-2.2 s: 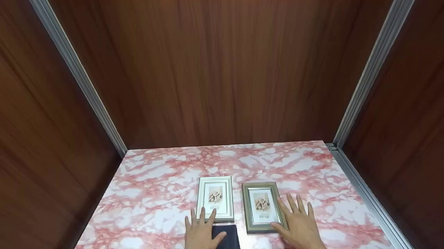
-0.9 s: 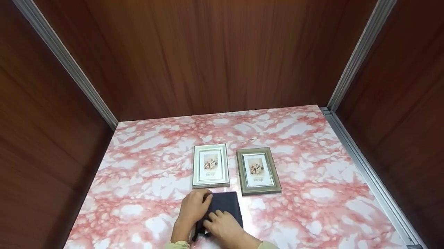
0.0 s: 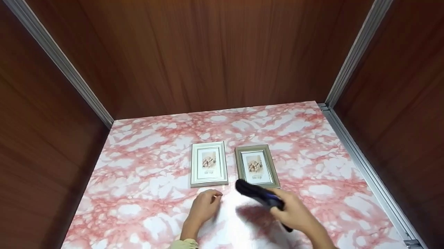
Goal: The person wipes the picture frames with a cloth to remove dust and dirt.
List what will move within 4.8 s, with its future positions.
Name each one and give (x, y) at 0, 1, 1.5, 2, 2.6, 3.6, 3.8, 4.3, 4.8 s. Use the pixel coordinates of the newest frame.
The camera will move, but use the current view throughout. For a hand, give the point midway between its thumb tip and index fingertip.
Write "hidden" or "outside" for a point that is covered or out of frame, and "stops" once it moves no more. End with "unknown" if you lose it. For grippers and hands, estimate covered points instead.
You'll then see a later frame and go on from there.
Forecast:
dark folded cloth: (262, 195) (280, 172) (280, 177) (274, 158) (269, 154) (258, 162) (260, 169) (265, 170) (259, 162)
left hand: (225, 193) (251, 186) stops
right hand: (271, 198) (283, 171) (277, 182) (271, 163) (263, 157) (249, 169) (250, 176) (254, 174) (247, 165)

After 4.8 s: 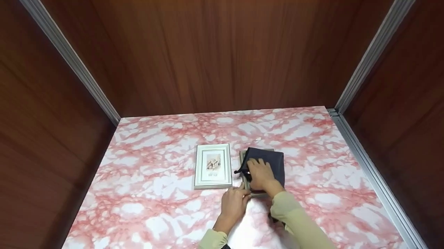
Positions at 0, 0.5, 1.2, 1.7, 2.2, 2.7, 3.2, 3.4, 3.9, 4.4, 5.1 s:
dark folded cloth: (264, 167) (265, 165) (280, 169) (283, 187) (269, 187) (265, 169) (267, 179) (269, 190) (278, 192) (287, 191) (282, 160)
right hand: (252, 169) (254, 164) (266, 168) (268, 188) (257, 187) (252, 167) (256, 177) (257, 191) (268, 193) (280, 190) (273, 157)

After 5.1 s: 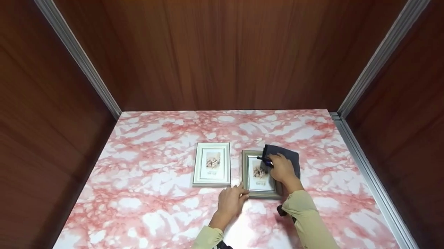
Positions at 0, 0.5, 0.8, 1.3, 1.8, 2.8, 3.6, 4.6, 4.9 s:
dark folded cloth: (282, 162) (264, 161) (261, 163) (263, 172) (264, 181) (268, 180) (270, 168) (278, 180) (279, 175)
right hand: (274, 159) (256, 158) (251, 162) (252, 171) (251, 181) (257, 179) (258, 166) (264, 180) (265, 171)

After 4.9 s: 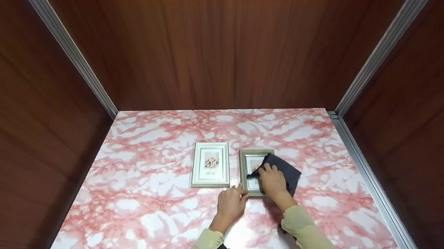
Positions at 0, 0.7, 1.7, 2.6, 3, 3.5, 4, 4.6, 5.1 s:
dark folded cloth: (278, 175) (273, 164) (273, 181) (281, 165) (273, 161) (269, 165) (273, 182) (284, 180) (280, 165)
right hand: (264, 171) (256, 164) (261, 186) (268, 166) (260, 161) (254, 169) (256, 186) (268, 176) (264, 160)

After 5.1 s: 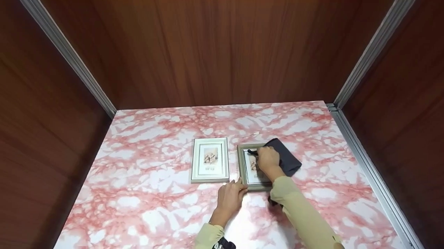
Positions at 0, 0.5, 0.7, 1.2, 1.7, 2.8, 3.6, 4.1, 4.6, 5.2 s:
dark folded cloth: (279, 158) (268, 155) (273, 157) (280, 167) (284, 186) (267, 163) (263, 162) stops
left hand: (251, 185) (250, 185) (251, 185) (251, 185) (250, 185) (250, 185) (250, 186) (249, 182) (238, 144) (243, 142)
right hand: (263, 154) (252, 155) (257, 154) (265, 158) (270, 176) (251, 156) (246, 154) (247, 164) stops

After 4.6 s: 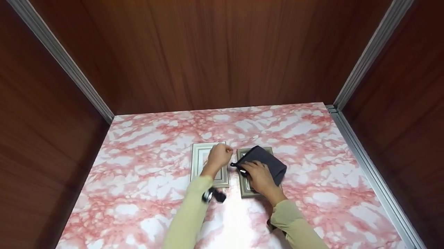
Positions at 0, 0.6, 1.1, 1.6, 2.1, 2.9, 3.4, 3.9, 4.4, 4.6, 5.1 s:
dark folded cloth: (262, 167) (261, 166) (264, 175) (265, 186) (279, 187) (263, 169) (275, 186) (287, 180) (282, 161) (282, 161) (287, 164)
right hand: (248, 168) (249, 167) (250, 180) (253, 195) (263, 193) (248, 169) (259, 188) (272, 178) (267, 157) (268, 156) (282, 161)

